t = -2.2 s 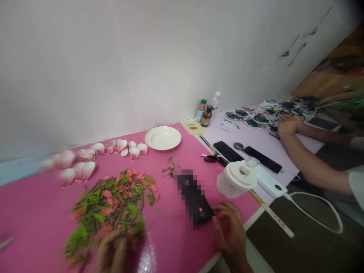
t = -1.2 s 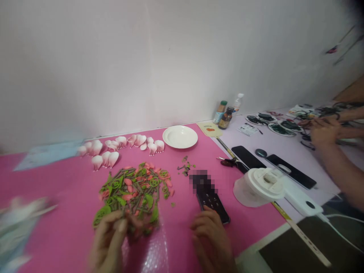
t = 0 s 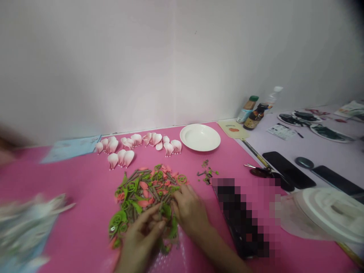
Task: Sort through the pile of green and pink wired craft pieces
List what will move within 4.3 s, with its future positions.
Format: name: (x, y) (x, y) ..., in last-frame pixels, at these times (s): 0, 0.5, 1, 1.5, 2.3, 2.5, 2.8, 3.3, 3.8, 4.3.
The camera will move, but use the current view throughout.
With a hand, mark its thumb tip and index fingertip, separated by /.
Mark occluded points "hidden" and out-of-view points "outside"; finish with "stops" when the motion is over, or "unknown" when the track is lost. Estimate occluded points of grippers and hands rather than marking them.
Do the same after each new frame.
small bunch of brown and green craft stems: (162, 216) (162, 215) (163, 217) (160, 215) (157, 213) (156, 214) (155, 216) (155, 218) (151, 212) (159, 230)
left hand: (164, 221)/(160, 205) (166, 220)/(162, 205) (165, 222)/(161, 206) (164, 221)/(159, 204) (159, 220)/(156, 205) (159, 219)/(155, 205) (160, 219)/(155, 205) (162, 220)/(158, 205) (155, 216)/(152, 201) (155, 244)/(164, 221)
right hand: (176, 199)/(175, 204) (185, 197)/(183, 203) (194, 193)/(192, 197) (192, 195)/(189, 198) (176, 202)/(175, 205) (176, 202)/(172, 203) (172, 206)/(171, 207) (171, 207)/(172, 207) (173, 204)/(170, 208) (169, 230)/(165, 232)

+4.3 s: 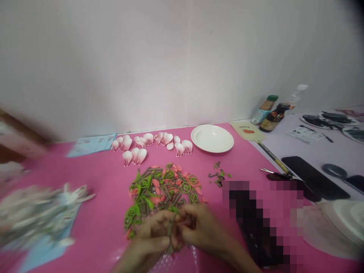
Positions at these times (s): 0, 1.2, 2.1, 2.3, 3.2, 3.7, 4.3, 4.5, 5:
small bunch of brown and green craft stems: (172, 227) (174, 237) (165, 209) (165, 209) (164, 211) (176, 228) (167, 226) (167, 228) (178, 233)
left hand: (170, 240)/(178, 219) outside/(181, 260) (167, 214)/(166, 201) (168, 215)/(166, 202) (168, 214)/(164, 201) (178, 223)/(176, 220) (172, 235)/(174, 210) (175, 236)/(174, 212) (187, 251)/(183, 210)
right hand: (181, 229)/(177, 230) (182, 242)/(181, 242) (191, 196)/(189, 202) (188, 195)/(186, 200) (181, 194)/(181, 197) (178, 220)/(180, 228) (189, 214)/(189, 216) (190, 214)/(190, 218) (183, 224)/(183, 230)

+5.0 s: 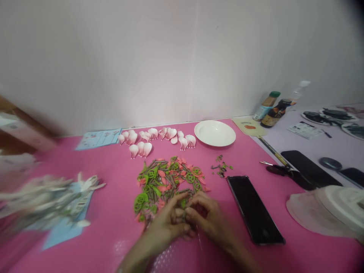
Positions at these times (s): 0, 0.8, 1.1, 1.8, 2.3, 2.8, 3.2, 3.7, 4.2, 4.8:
small bunch of brown and green craft stems: (185, 215) (207, 248) (204, 249) (198, 237) (194, 238) (195, 236) (194, 232) (157, 205) (166, 199) (189, 218)
left hand: (194, 228)/(189, 196) outside/(205, 255) outside/(197, 257) (195, 255)/(193, 243) (196, 254)/(192, 243) (198, 250)/(192, 240) (194, 238)/(190, 241) (158, 194)/(163, 195) (165, 196)/(168, 200) (188, 220)/(189, 224)
right hand: (189, 207)/(190, 213) (213, 236)/(209, 243) (207, 249)/(202, 249) (200, 226)/(202, 245) (197, 226)/(196, 242) (199, 224)/(202, 243) (204, 219)/(203, 228) (197, 195)/(194, 198) (188, 190)/(188, 193) (200, 215)/(198, 217)

